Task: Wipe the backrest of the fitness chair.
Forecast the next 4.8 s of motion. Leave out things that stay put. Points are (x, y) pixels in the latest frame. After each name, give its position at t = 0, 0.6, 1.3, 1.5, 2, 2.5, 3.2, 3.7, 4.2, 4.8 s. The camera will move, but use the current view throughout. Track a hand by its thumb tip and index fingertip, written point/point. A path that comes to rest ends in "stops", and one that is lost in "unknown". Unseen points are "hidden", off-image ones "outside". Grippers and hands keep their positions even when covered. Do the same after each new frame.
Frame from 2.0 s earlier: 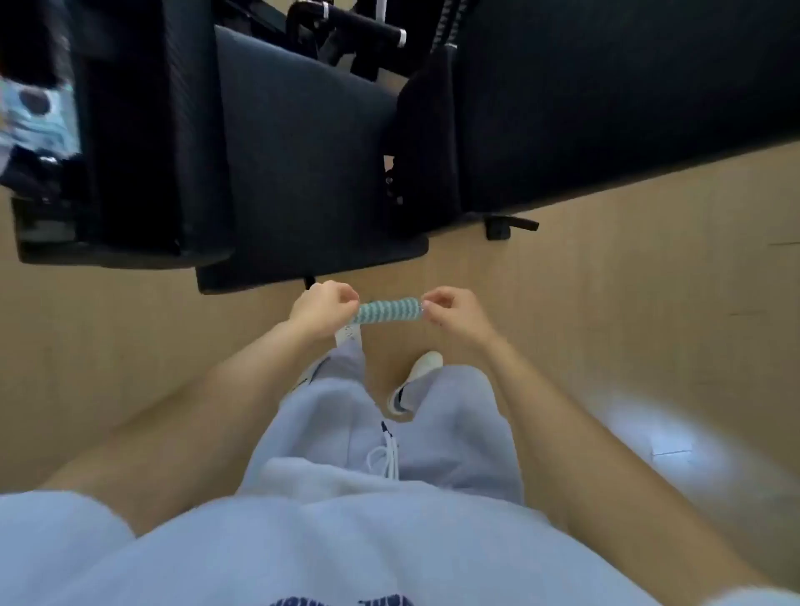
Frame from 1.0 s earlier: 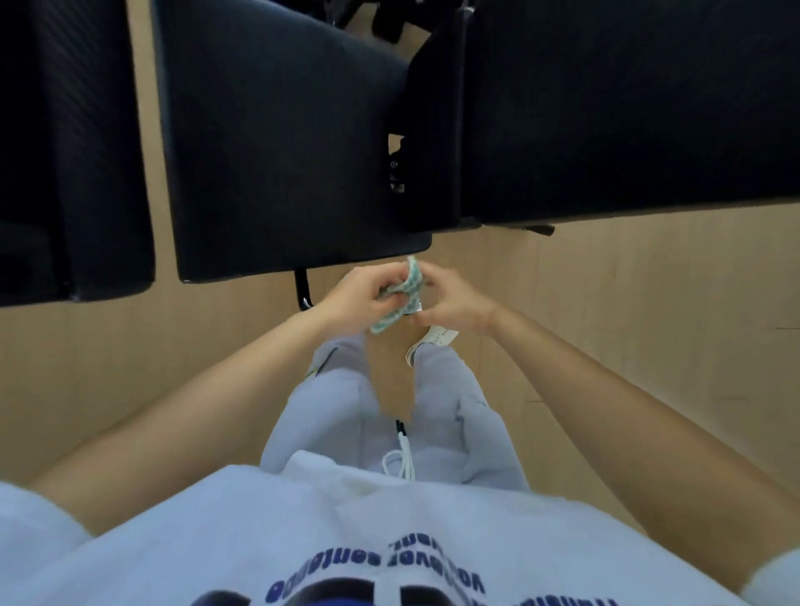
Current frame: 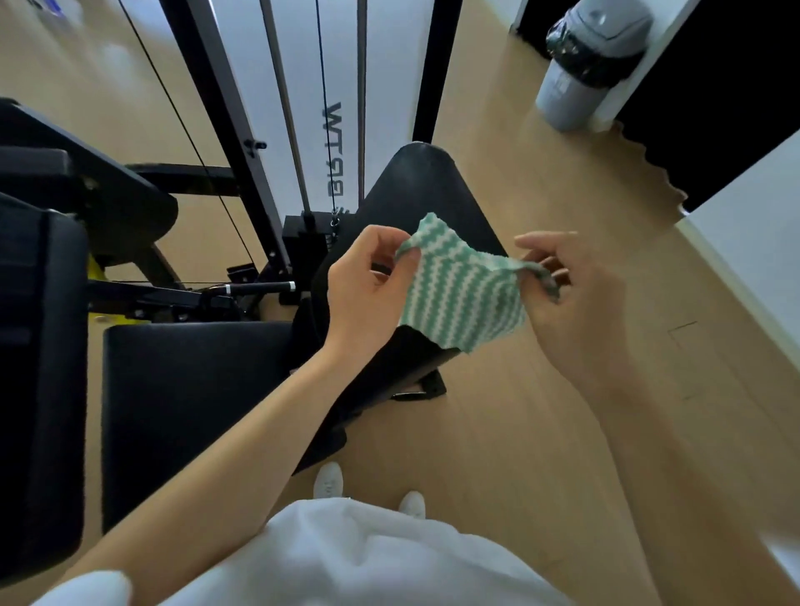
green and white striped towel: (460, 287) (470, 300) (391, 362) (426, 335) (441, 312) (374, 351) (432, 286) (340, 358) (321, 282) (342, 347)
left hand: (410, 252)/(410, 248) (469, 331)/(456, 279) (374, 367)/(374, 350) (396, 331)/(399, 329) (419, 349)/(422, 335) (372, 398)/(367, 387) (445, 324)/(436, 277) (356, 380)/(336, 359) (329, 284)/(312, 273) (361, 366)/(340, 341)
right hand: (521, 277)/(517, 246) (486, 304)/(511, 285) (420, 333)/(418, 338) (472, 301)/(473, 300) (470, 290)/(464, 278) (384, 378)/(375, 329) (450, 308)/(463, 255) (354, 386)/(333, 342) (327, 294)/(310, 254) (360, 365)/(343, 318)

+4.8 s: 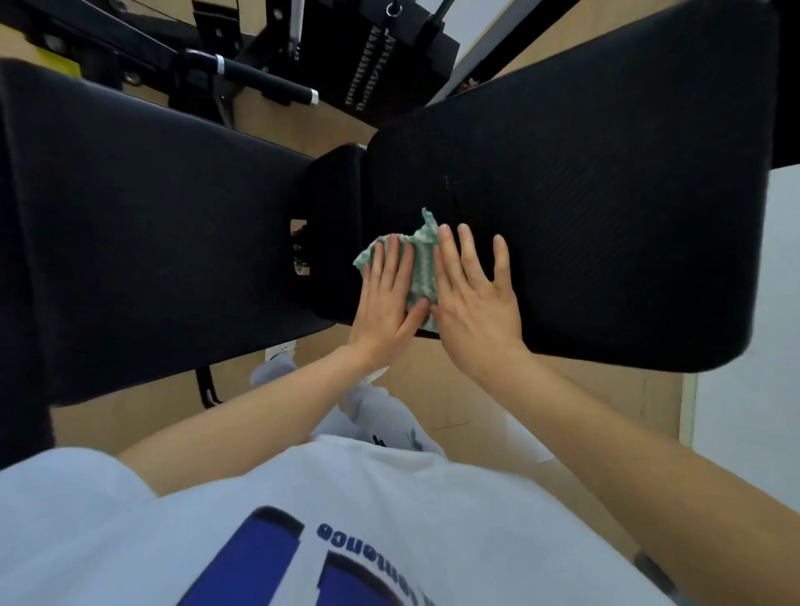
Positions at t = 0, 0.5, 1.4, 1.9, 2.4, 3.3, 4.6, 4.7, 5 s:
green and white striped towel: (414, 265) (481, 134) (452, 194) (460, 100) (443, 225) (714, 85) (447, 83) (412, 97) (359, 129)
left hand: (426, 293)/(402, 245) (475, 167)/(483, 93) (413, 241)/(421, 191) (392, 204)/(373, 162) (396, 209)/(375, 176) (457, 250)/(418, 170) (421, 276)/(390, 202) (397, 276)/(374, 223) (369, 308)/(342, 260)
right hand: (435, 301)/(442, 237) (441, 207)/(433, 174) (421, 262)/(442, 208) (408, 154)/(418, 90) (411, 277)/(431, 212) (565, 131)/(668, 39) (397, 133)/(418, 81) (372, 150)/(385, 102) (348, 136)/(380, 116)

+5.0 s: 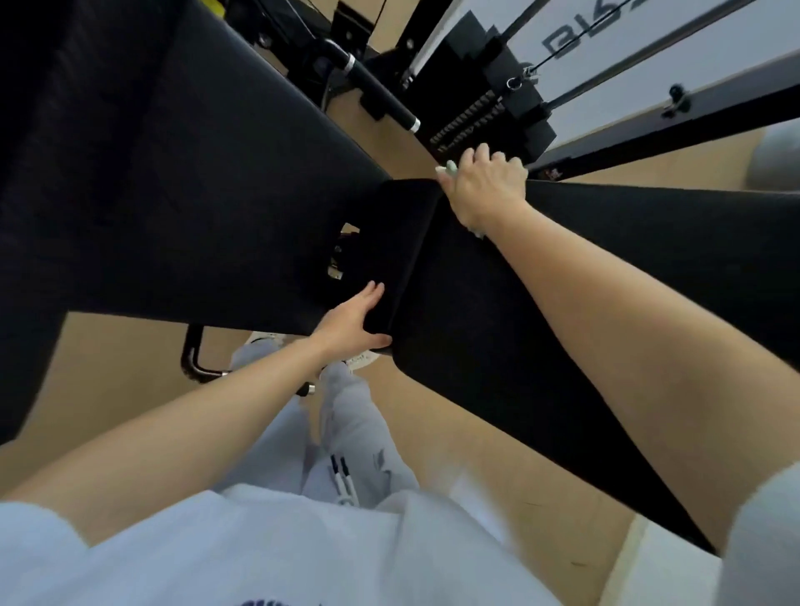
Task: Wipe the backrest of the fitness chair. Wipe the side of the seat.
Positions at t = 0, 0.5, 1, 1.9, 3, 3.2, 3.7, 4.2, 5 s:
green and white striped towel: (455, 172) (431, 231) (424, 278) (545, 351) (706, 344) outside outside outside (737, 493)
left hand: (390, 338)/(383, 281) (387, 339)/(379, 284) (372, 334)/(376, 287) (446, 307)/(431, 269) (504, 313)/(485, 265) (648, 337)/(650, 288) outside outside (774, 556)/(768, 508)
right hand: (444, 174)/(479, 169) (400, 279)/(421, 232) (389, 326)/(426, 256) (522, 392)/(558, 337) (641, 375)/(745, 328) (794, 417)/outside outside outside (759, 505)/(742, 489)

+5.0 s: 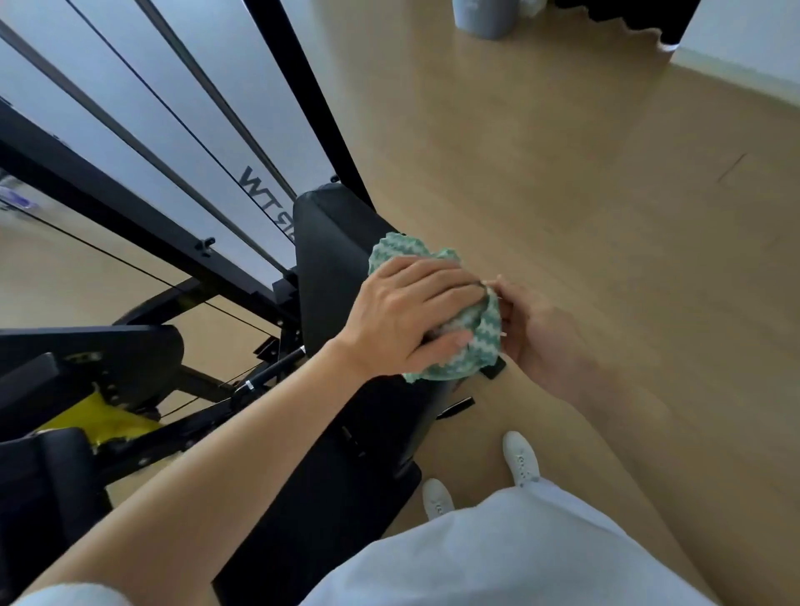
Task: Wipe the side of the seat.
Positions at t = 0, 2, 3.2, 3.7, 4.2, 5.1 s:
green and white striped towel: (448, 312) (401, 437) (401, 463) (384, 441) (376, 472) (339, 417)
left hand: (471, 319)/(472, 288) (406, 479)/(380, 445) (385, 456)/(365, 440) (369, 438)/(368, 437) (354, 470)/(358, 476) (336, 409)/(331, 400)
right hand: (494, 279)/(466, 295) (379, 451)/(436, 408) (411, 460)/(411, 457) (403, 467)/(402, 479) (407, 471)/(406, 475) (383, 471)/(397, 458)

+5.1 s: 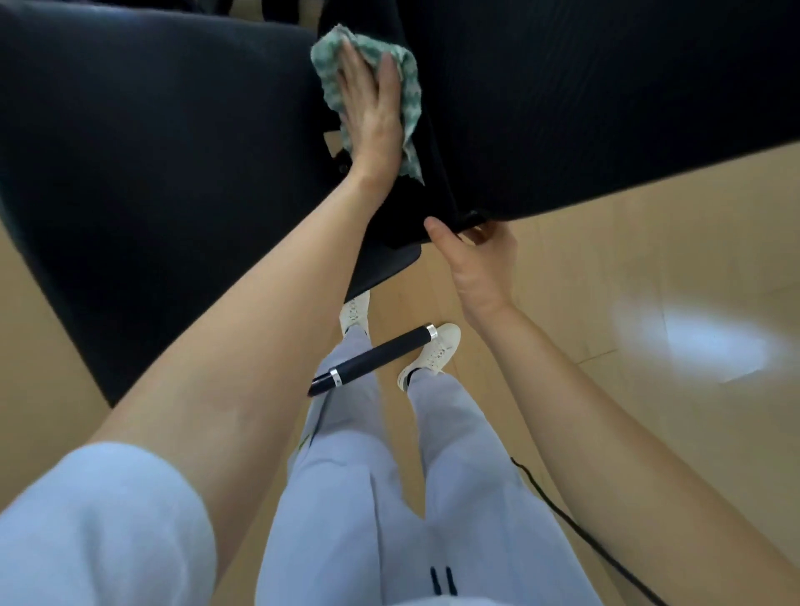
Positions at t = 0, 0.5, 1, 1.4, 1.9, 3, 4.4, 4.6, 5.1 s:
green and white striped towel: (372, 90) (388, 163) outside (340, 29) (386, 216) (418, 223) outside outside outside
left hand: (396, 55)/(356, 53) (402, 126)/(363, 136) outside outside/(324, 8) (371, 144)/(400, 197) (404, 219)/(413, 220) outside outside (416, 75)/(416, 41)
right hand: (429, 222)/(450, 214) (450, 251)/(449, 231) (412, 219)/(425, 207) (404, 204)/(421, 201) (405, 224)/(421, 211) (475, 221)/(477, 204) (409, 191)/(424, 208) (408, 199)/(423, 207) (465, 235)/(468, 229)

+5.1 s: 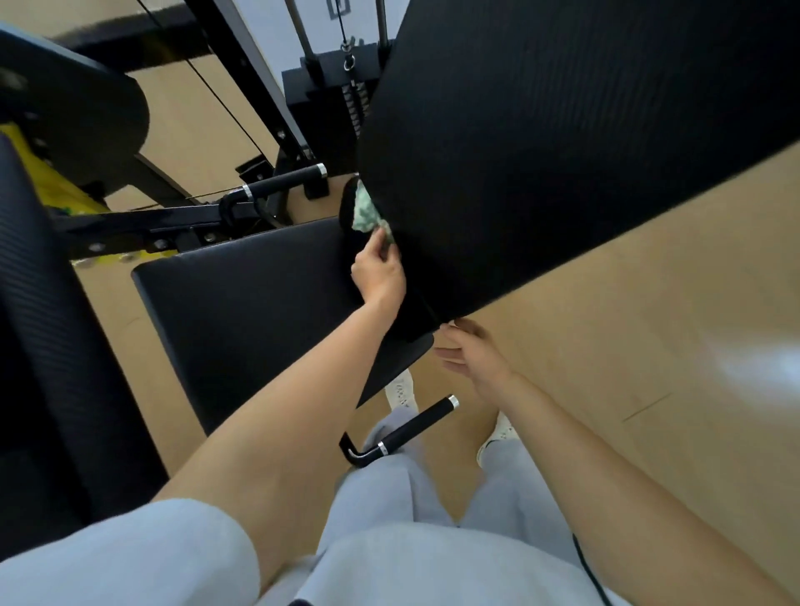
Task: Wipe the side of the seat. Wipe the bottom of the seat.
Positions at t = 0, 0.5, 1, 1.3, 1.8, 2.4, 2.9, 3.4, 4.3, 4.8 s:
green and white striped towel: (368, 212) (556, 381) outside outside (560, 271) (470, 321) (429, 347) (442, 333) (756, 335) outside
left hand: (392, 247)/(389, 228) (536, 379)/(554, 372) outside (734, 167)/(782, 146) (520, 287)/(536, 278) (446, 327)/(445, 325) (412, 360)/(411, 356) (419, 348)/(416, 345) (774, 364)/(751, 333) outside
right hand: (441, 329)/(443, 324) (570, 375)/(555, 353) outside outside (580, 276)/(583, 258) (487, 321)/(483, 305) (446, 356)/(449, 351) (446, 339)/(455, 329) outside outside/(796, 252)

